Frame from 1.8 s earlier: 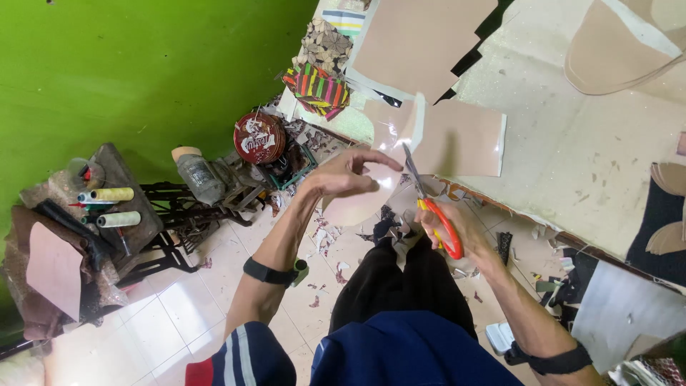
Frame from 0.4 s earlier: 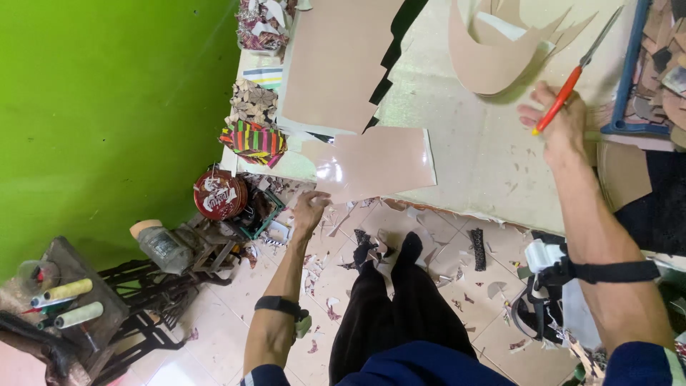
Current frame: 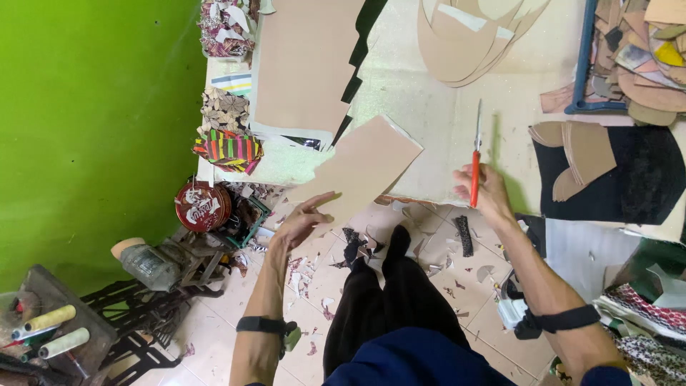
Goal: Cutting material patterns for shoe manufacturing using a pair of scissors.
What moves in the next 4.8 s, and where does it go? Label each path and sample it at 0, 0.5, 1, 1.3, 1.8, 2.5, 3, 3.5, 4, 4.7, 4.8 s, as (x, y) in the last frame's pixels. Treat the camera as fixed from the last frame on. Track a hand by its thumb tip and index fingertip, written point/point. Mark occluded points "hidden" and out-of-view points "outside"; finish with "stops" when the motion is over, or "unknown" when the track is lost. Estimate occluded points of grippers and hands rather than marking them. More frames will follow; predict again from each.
orange-handled scissors: (476, 159) (409, 234) (330, 258) (316, 257) (305, 259) (317, 258) (354, 289) (351, 278) (346, 279) stops
glossy beige material sheet: (356, 172) (295, 192) (195, 228) (177, 228) (167, 236) (197, 224) (298, 211) (302, 214) (299, 214) (315, 209) (315, 210)
left hand: (329, 220)/(334, 194) (332, 204)/(304, 161) (268, 230)/(221, 174) (250, 230)/(199, 174) (242, 225)/(191, 179) (273, 236)/(231, 189) (334, 259)/(327, 235) (339, 262)/(327, 233) (322, 252)/(307, 227) (329, 257)/(317, 231) (329, 258)/(316, 232)
right hand: (457, 174)/(464, 170) (396, 250)/(400, 246) (314, 281)/(332, 264) (294, 279)/(324, 266) (289, 286)/(314, 274) (300, 274)/(321, 275) (342, 296)/(359, 310) (339, 283)/(354, 294) (333, 293)/(348, 296) (334, 282)/(351, 299) (334, 283)/(349, 299)

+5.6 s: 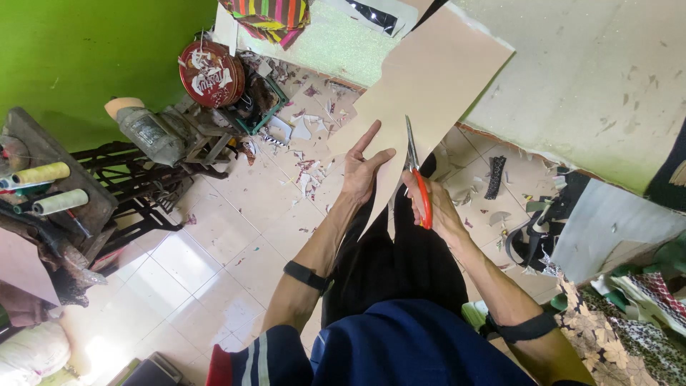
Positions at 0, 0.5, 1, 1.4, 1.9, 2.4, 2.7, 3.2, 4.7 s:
orange-handled scissors: (417, 174) (423, 176) (419, 171) (422, 166) (438, 141) (470, 112) (496, 102) (506, 98) (548, 57)
glossy beige material sheet: (423, 91) (430, 101) (436, 112) (439, 110) (466, 79) (523, 18) outside outside outside
curved beige shoe cutout: hidden hidden hidden hidden hidden hidden (436, 42) (442, 42) (489, 38)
left hand: (392, 155)/(381, 121) (387, 154)/(382, 118) (390, 152)/(389, 122) (392, 147)/(393, 117) (405, 127)/(410, 79) (425, 90)/(438, 27) (445, 71)/(467, 0) (445, 51)/outside (496, 29)/outside
right hand: (409, 172)/(412, 199) (415, 177)/(424, 203) (413, 169)/(412, 198) (415, 164)/(414, 191) (429, 146)/(420, 164) (463, 122)/(451, 139) (493, 122)/(471, 125) (510, 115)/(497, 124) (577, 65)/(536, 95)

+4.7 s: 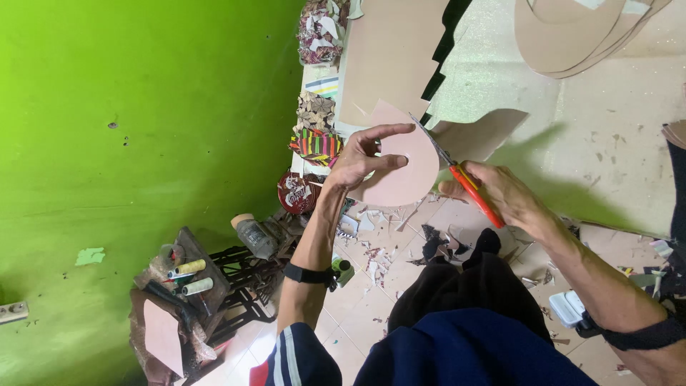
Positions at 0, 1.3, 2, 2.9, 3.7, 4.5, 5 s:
orange-handled scissors: (454, 169) (460, 166) (469, 150) (451, 214) (437, 243) (472, 220) (475, 218)
glossy beige material sheet: (472, 134) (466, 126) (443, 106) stops
curved beige shoe cutout: (402, 169) (412, 175) (420, 169) (370, 151) (389, 155) (395, 226) (395, 228)
left hand: (403, 165)/(410, 129) (413, 169)/(421, 128) (413, 158)/(383, 107) (359, 170)/(306, 139) (370, 186)/(329, 149) (385, 221)/(395, 208) (393, 223)/(396, 215)
right hand: (468, 173)/(463, 191) (452, 189)/(475, 199) (439, 191)/(461, 182) (444, 236)/(452, 230) (431, 271)/(456, 254) (471, 242)/(471, 235) (466, 239)/(487, 236)

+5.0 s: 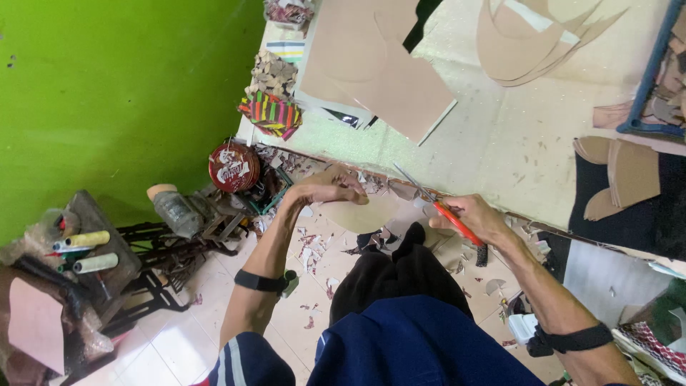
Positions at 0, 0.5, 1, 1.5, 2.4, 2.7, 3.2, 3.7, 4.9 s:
orange-handled scissors: (438, 206) (512, 127) (583, 103) (546, 161) (404, 214) (378, 187) (369, 189) (367, 185) (372, 182)
glossy beige material sheet: (413, 94) (413, 94) (422, 103) (413, 104) (275, 74) (257, 95) (271, 94) (269, 101) (277, 84)
curved beige shoe cutout: (359, 210) (442, 143) (512, 52) stops
left hand: (363, 202)/(364, 196) (382, 136)/(383, 130) (388, 112)/(389, 100) (381, 110)/(392, 69) (327, 112)/(273, 83) (323, 131)/(262, 104) (307, 138)/(283, 103) (325, 150)/(298, 109) (326, 153)/(286, 103)
right hand: (430, 225)/(447, 224) (472, 149)/(484, 146) (550, 112)/(556, 116) (522, 171)/(527, 174) (390, 232)/(400, 214) (369, 203)/(369, 195) (355, 209)/(369, 207) (352, 202)/(365, 203) (355, 205)/(381, 202)

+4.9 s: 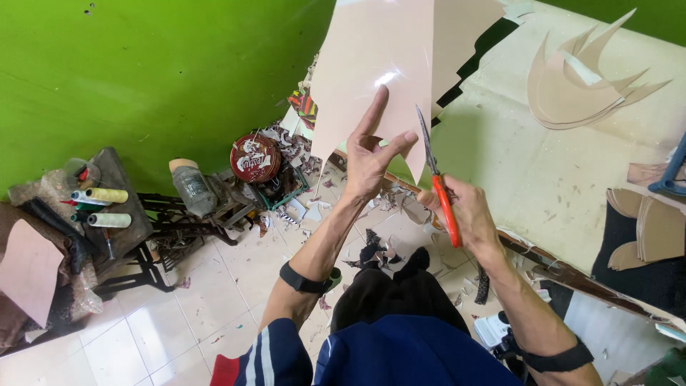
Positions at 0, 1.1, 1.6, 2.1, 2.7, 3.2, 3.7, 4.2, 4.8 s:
orange-handled scissors: (437, 179) (439, 174) (439, 166) (444, 169) (446, 179) (444, 170) (442, 179) (444, 173) (467, 180)
glossy beige material sheet: (377, 70) (403, 69) (433, 73) (436, 72) (435, 84) (451, 105) (445, 112) (453, 132) (461, 138)
left hand: (412, 139)/(384, 87) (405, 141)/(376, 91) (415, 142)/(395, 95) (409, 141)/(391, 88) (393, 130)/(389, 83) (406, 143)/(407, 106) (394, 141)/(397, 106) (402, 153)/(409, 117) (412, 152)/(424, 119)
right hand: (419, 196)/(438, 202) (420, 193)/(434, 199) (422, 180)/(430, 182) (429, 184)/(434, 191) (433, 198)/(439, 203) (431, 182)/(433, 191) (437, 203)/(432, 201) (435, 182)/(436, 193) (450, 195)/(470, 212)

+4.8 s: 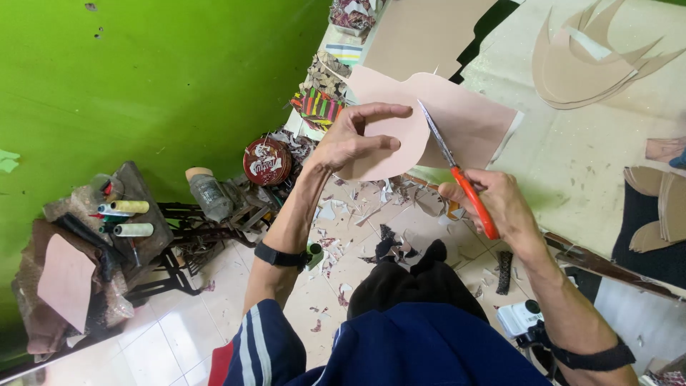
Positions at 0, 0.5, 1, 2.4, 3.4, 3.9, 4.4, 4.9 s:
orange-handled scissors: (456, 172) (501, 165) (559, 159) (597, 117) (489, 201) (471, 214) (492, 202) (523, 204)
glossy beige material sheet: (461, 123) (492, 136) (519, 144) (503, 117) stops
curved beige shoe cutout: (388, 139) (450, 143) (503, 132) (502, 167) (406, 106) (409, 150) (446, 199) (460, 188)
left hand: (396, 147)/(406, 113) (455, 142)/(466, 109) (507, 134)/(524, 105) (508, 159)/(520, 151) (402, 126)/(399, 109) (406, 161)/(405, 147) (440, 208)/(443, 194) (448, 189)/(450, 183)
right hand: (439, 188)/(462, 204) (495, 174)/(493, 188) (545, 172)/(556, 192) (547, 144)/(561, 140) (477, 211)/(474, 211) (471, 238)/(466, 233) (494, 209)/(475, 226) (506, 209)/(496, 222)

